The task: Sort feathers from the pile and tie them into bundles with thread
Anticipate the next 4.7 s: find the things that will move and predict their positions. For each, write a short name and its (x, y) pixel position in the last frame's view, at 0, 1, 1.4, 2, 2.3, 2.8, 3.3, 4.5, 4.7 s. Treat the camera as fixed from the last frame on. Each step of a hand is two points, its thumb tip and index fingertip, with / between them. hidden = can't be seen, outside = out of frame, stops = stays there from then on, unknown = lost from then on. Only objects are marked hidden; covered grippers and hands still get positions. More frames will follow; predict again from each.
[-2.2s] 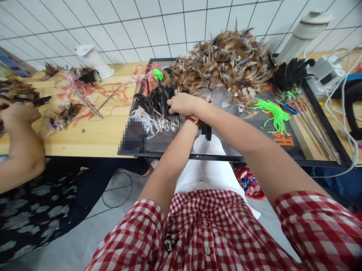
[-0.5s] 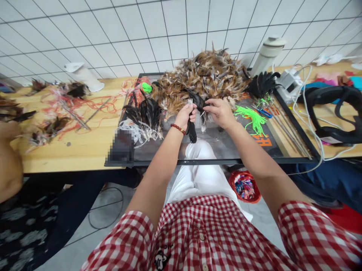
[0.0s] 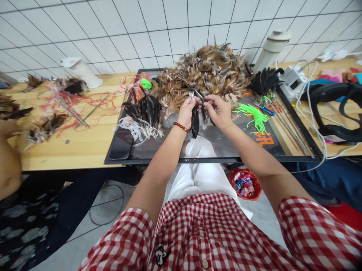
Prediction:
black feather bundle with white quills: (195, 118) (193, 126) (190, 123) stops
slender black feather: hidden hidden hidden (206, 116) (208, 128) (199, 124) hidden hidden hidden
left hand: (197, 95)/(197, 100) (200, 101)/(199, 107) (192, 101)/(194, 106) (190, 97)/(191, 103) (201, 99)/(202, 105) (189, 95)/(189, 102) (190, 98)/(192, 103) (181, 95)/(185, 102) (181, 95)/(185, 102)
right hand: (205, 104)/(203, 100) (207, 107)/(201, 101) (208, 114)/(203, 115) (217, 93)/(212, 97) (202, 103)/(206, 105) (203, 109)/(203, 109) (206, 114)/(202, 115) (200, 116)/(198, 116) (206, 112)/(208, 107)

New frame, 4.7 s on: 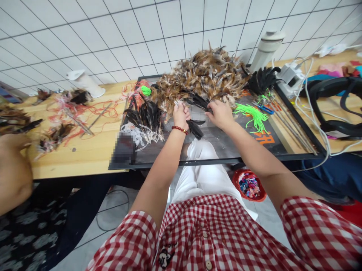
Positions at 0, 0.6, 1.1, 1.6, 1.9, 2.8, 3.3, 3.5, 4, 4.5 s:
black feather bundle with white quills: (190, 123) (191, 125) (191, 126) (191, 125) (191, 125) (195, 129) (195, 131) (195, 130) (196, 132) (193, 128)
long black feather: hidden (204, 85) (199, 98) (195, 93) (210, 76) (203, 132) hidden hidden hidden hidden
left hand: (180, 100)/(184, 106) (185, 96)/(188, 106) (189, 101)/(190, 108) (186, 97)/(189, 106) (188, 98)/(190, 107) (205, 108)/(205, 114) (208, 107)/(205, 116) (203, 103)/(206, 113) (207, 105)/(204, 115) (196, 99)/(195, 110)
right hand: (205, 114)/(207, 109) (214, 98)/(215, 96) (216, 94)/(216, 94) (216, 95)/(216, 97) (219, 93)/(217, 97) (204, 108)/(204, 106) (207, 106)/(198, 100) (206, 107)/(197, 103) (204, 111)/(195, 103) (209, 107)/(210, 106)

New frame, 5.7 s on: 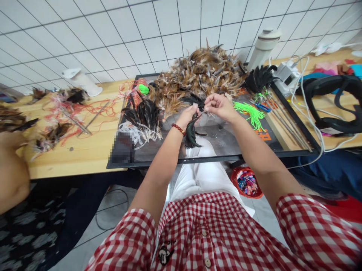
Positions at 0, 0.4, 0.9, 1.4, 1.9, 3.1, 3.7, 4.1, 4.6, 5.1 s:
broad glossy black feather: hidden hidden hidden hidden (203, 83) (191, 130) (194, 139) (192, 140) hidden hidden
left hand: (199, 102)/(197, 111) (203, 106)/(201, 114) (197, 104)/(196, 111) (196, 105)/(196, 111) (196, 105)/(196, 111) (202, 107)/(201, 112) (203, 107)/(201, 112) (204, 107)/(202, 113) (206, 118)/(204, 114) (206, 114)/(207, 115)
right hand: (204, 110)/(206, 104) (203, 105)/(204, 100) (209, 104)/(209, 100) (211, 109)/(207, 105) (219, 88)/(218, 94) (202, 106)/(202, 103) (202, 110)/(194, 105) (201, 113)/(194, 105) (204, 103)/(196, 103) (203, 107)/(202, 111)

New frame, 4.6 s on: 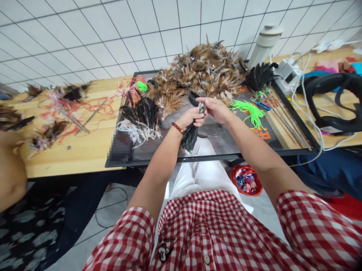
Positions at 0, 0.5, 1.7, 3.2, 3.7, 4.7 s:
black feather bundle with white quills: (193, 130) (195, 132) (194, 124) (194, 126) (184, 122) (190, 123)
left hand: (206, 117)/(204, 112) (206, 112)/(207, 114) (205, 100)/(202, 107) (205, 104)/(203, 109) (183, 100)/(183, 103) (189, 102)/(190, 106)
right hand: (204, 101)/(196, 101) (203, 105)/(201, 109) (215, 90)/(214, 92) (202, 100)/(197, 96) (198, 113)/(201, 116) (198, 113)/(194, 115)

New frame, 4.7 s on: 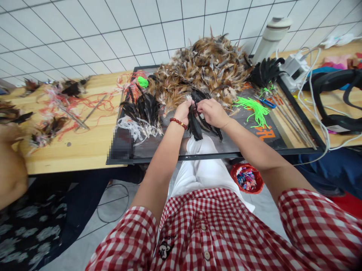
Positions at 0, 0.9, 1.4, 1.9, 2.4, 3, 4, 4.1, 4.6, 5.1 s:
blue thread snips: (267, 103) (267, 103) (267, 103) (269, 101) (217, 92) (207, 98) (233, 92) (225, 100) (213, 98) (214, 100)
left hand: (192, 99)/(193, 102) (203, 95)/(201, 102) (202, 99)/(200, 106) (196, 100)/(197, 104) (193, 98)/(193, 103) (193, 99)/(193, 103) (195, 99)/(196, 104) stops
right hand: (201, 110)/(197, 112) (202, 98)/(204, 101) (222, 80)/(220, 86) (263, 103)/(274, 104) (209, 94)/(212, 96) (207, 97)/(205, 98) (231, 89)/(229, 90) (223, 97)/(222, 96) (211, 99)/(208, 100) (215, 101)/(209, 101)

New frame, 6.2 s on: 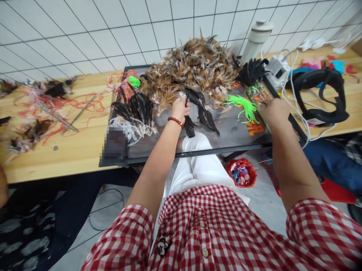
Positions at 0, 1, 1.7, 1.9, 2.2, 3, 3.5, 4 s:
left hand: (187, 94)/(187, 101) (197, 95)/(196, 102) (197, 94)/(195, 103) (197, 95)/(195, 104) (198, 94)/(195, 104) (201, 96)/(199, 104) (198, 93)/(196, 103) (201, 95)/(199, 103)
right hand: (255, 101)/(260, 109) (197, 86)/(193, 87) (198, 95)/(193, 93) (197, 94)/(198, 97) (203, 83)/(201, 88) (198, 94)/(189, 92) (201, 92)/(191, 92) (195, 95)/(190, 99)

